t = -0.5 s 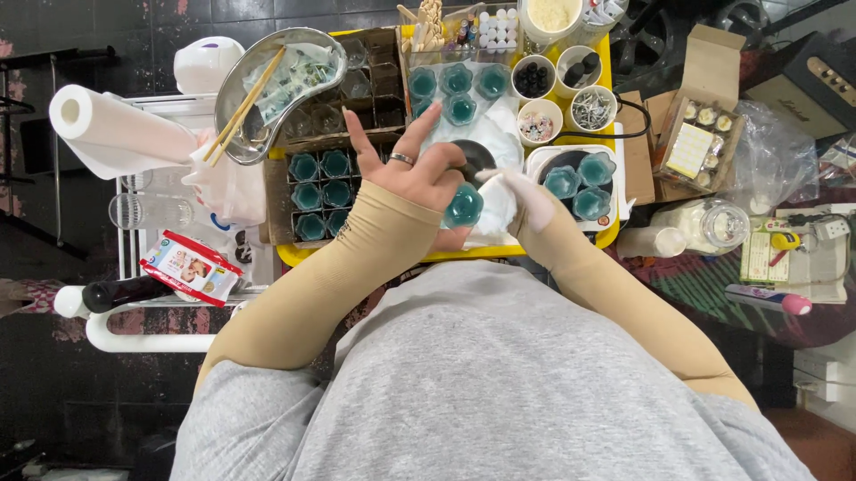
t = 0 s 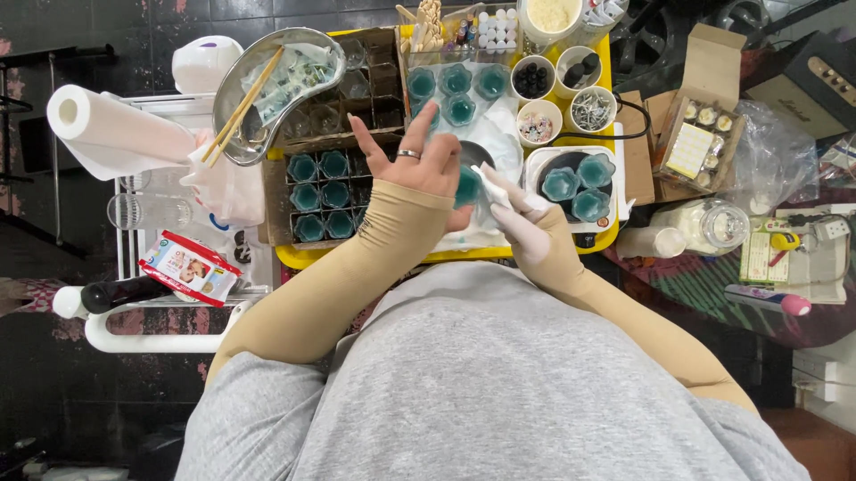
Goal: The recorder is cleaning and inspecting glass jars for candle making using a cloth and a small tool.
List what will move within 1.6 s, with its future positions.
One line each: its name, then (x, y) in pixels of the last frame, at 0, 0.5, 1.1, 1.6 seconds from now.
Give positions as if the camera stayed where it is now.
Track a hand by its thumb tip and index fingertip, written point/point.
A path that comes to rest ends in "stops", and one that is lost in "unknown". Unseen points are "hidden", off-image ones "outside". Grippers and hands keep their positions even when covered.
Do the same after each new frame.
hexagonal glass jar with teal wax: (464, 186) (485, 128) (492, 118) (490, 117)
white wiping cloth: (491, 198) (554, 229) (568, 232) (563, 232)
left hand: (464, 209)/(441, 169) (484, 155)/(462, 117) (488, 146)/(479, 122) (484, 143)/(472, 114)
right hand: (499, 209)/(484, 173) (571, 236)/(557, 202) (593, 238)/(578, 203) (585, 238)/(569, 203)

